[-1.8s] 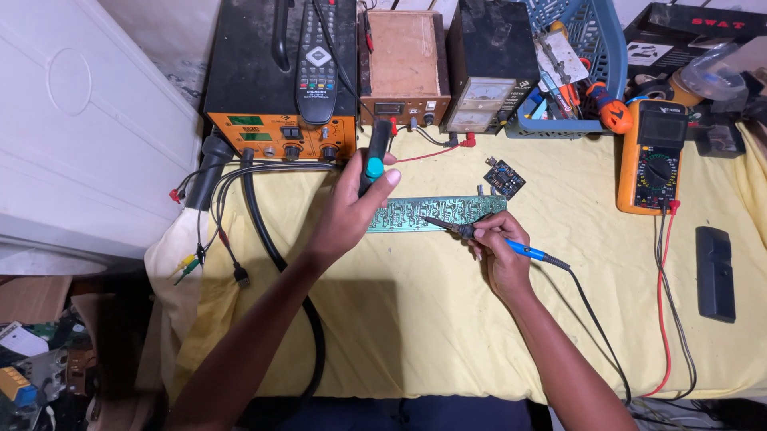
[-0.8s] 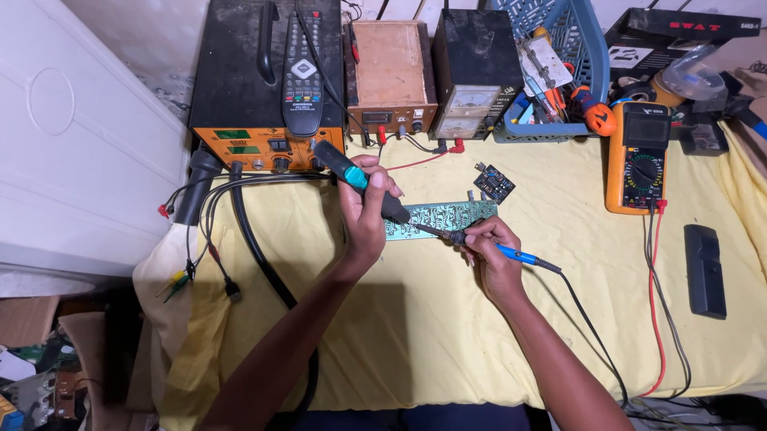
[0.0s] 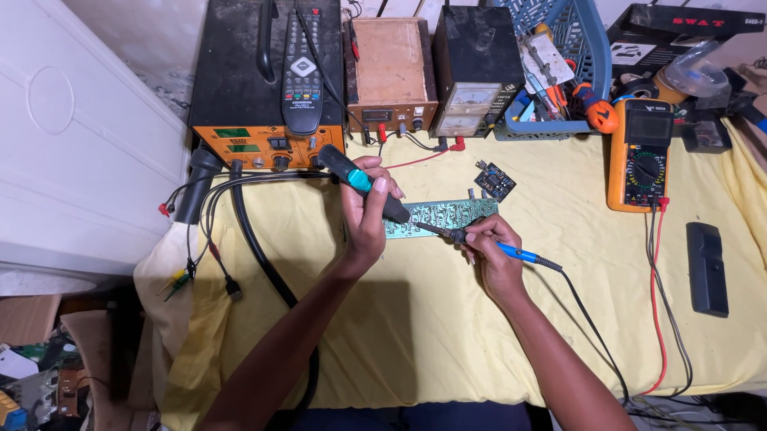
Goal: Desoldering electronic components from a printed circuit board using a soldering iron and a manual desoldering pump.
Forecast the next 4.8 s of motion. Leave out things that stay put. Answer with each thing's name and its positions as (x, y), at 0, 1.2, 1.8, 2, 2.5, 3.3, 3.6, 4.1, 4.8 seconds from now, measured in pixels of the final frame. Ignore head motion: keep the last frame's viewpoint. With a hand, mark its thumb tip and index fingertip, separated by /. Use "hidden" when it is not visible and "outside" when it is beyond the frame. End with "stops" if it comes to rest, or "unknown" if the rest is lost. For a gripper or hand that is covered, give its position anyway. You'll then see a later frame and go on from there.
black and teal desoldering pump: (364, 186) (316, 150) outside (149, 148) (373, 197) (366, 213) stops
blue soldering iron: (487, 245) (497, 238) (498, 239) (497, 240) (502, 237) (508, 239) (499, 243) stops
left hand: (380, 180)/(377, 161) (326, 146)/(324, 115) outside (176, 140)/(116, 110) (399, 218)/(386, 190) (386, 234)/(382, 202) stops
right hand: (469, 235)/(469, 231) (489, 232)/(488, 229) (489, 232)/(493, 232) (487, 232)/(490, 232) (495, 229)/(494, 226) (503, 232)/(500, 228) (489, 234)/(489, 230) (480, 233)/(479, 229) (481, 232)/(481, 229)

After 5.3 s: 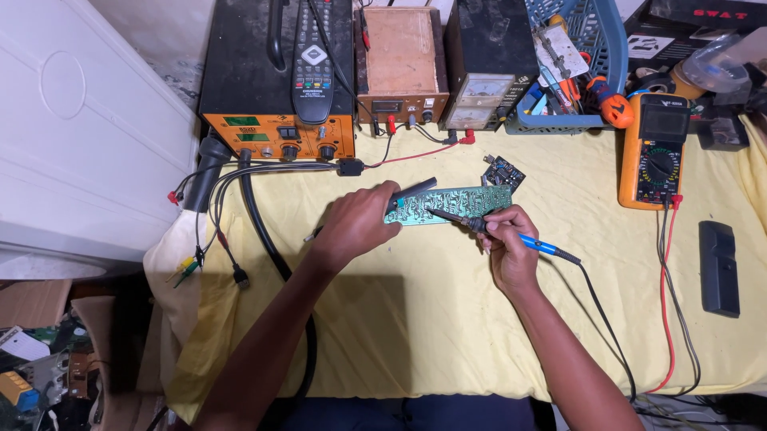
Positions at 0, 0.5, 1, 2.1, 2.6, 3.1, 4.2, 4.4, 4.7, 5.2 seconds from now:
black and teal desoldering pump: (374, 207) (374, 207) (373, 207) (373, 208) (373, 208) (372, 207) (372, 205) (385, 178) (365, 157) (381, 165)
left hand: (393, 226)/(394, 197) (390, 225)/(394, 195) (389, 226)/(393, 195) (391, 228)/(393, 194) (391, 228)/(393, 195) (391, 229)/(393, 194) (391, 227)/(394, 193) (403, 188)/(398, 169) (378, 151)/(380, 140) (396, 159)/(392, 144)

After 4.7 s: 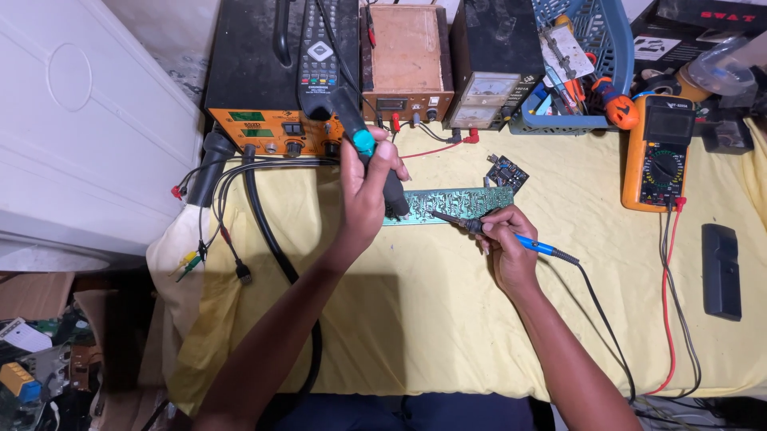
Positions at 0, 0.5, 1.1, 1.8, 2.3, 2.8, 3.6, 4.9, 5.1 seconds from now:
black and teal desoldering pump: (370, 154) (386, 162) (395, 169) (415, 180) (253, 114) (38, 145) (370, 202) stops
blue soldering iron: (505, 236) (505, 235) (504, 235) (504, 235) (520, 224) (518, 225) (525, 225) (516, 229) (507, 230)
left hand: (384, 148)/(385, 137) (401, 157)/(397, 141) (410, 169)/(407, 149) (433, 184)/(434, 175) (218, 115)/(266, 97) (1, 147)/(46, 127) (401, 227)/(402, 191) (401, 214)/(404, 182) (401, 213)/(403, 182)
right hand: (486, 226)/(485, 223) (486, 225)/(485, 222) (486, 225)/(485, 222) (487, 225)/(486, 222) (520, 215)/(516, 210) (514, 218)/(517, 217) (524, 217)/(520, 213) (506, 221)/(504, 216) (493, 221)/(492, 216)

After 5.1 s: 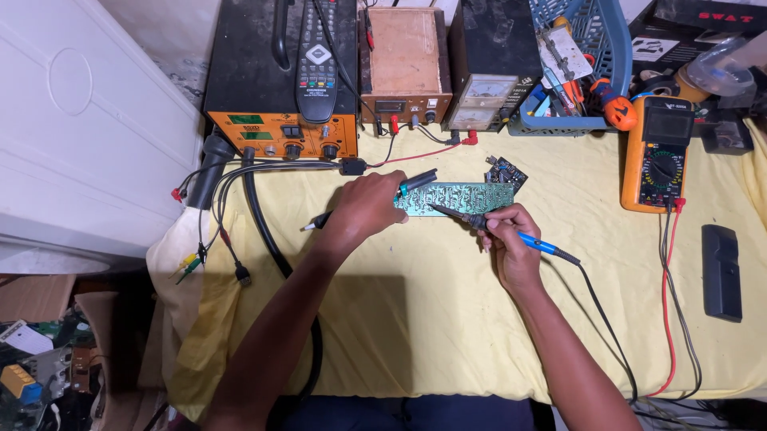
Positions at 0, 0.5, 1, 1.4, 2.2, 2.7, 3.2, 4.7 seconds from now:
black and teal desoldering pump: (372, 199) (372, 198) (371, 198) (370, 198) (371, 198) (371, 198) (372, 198) (376, 148)
left hand: (400, 215)/(402, 184) (400, 218)/(402, 183) (398, 217)/(403, 182) (398, 217)/(403, 181) (399, 218)/(404, 181) (400, 218)/(404, 180) (399, 219)/(404, 181) (390, 142)/(383, 129)

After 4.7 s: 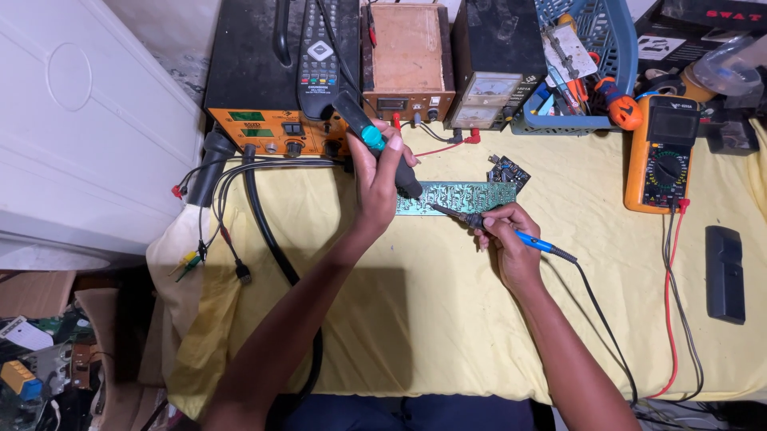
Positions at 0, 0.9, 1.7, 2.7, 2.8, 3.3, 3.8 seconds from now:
black and teal desoldering pump: (379, 146) (398, 165) (168, 106) (359, 194) stops
blue soldering iron: (503, 231) (504, 229) (516, 223) (526, 222) stops
left hand: (393, 140)/(386, 127) (412, 167)/(410, 149) (136, 116)/(176, 81) (391, 215)/(396, 181) (394, 217)/(394, 186) (394, 213)/(396, 172) (395, 213)/(397, 170)
right hand: (487, 220)/(486, 216) (487, 220)/(486, 216) (510, 215)/(510, 215) (527, 212)/(521, 208) stops

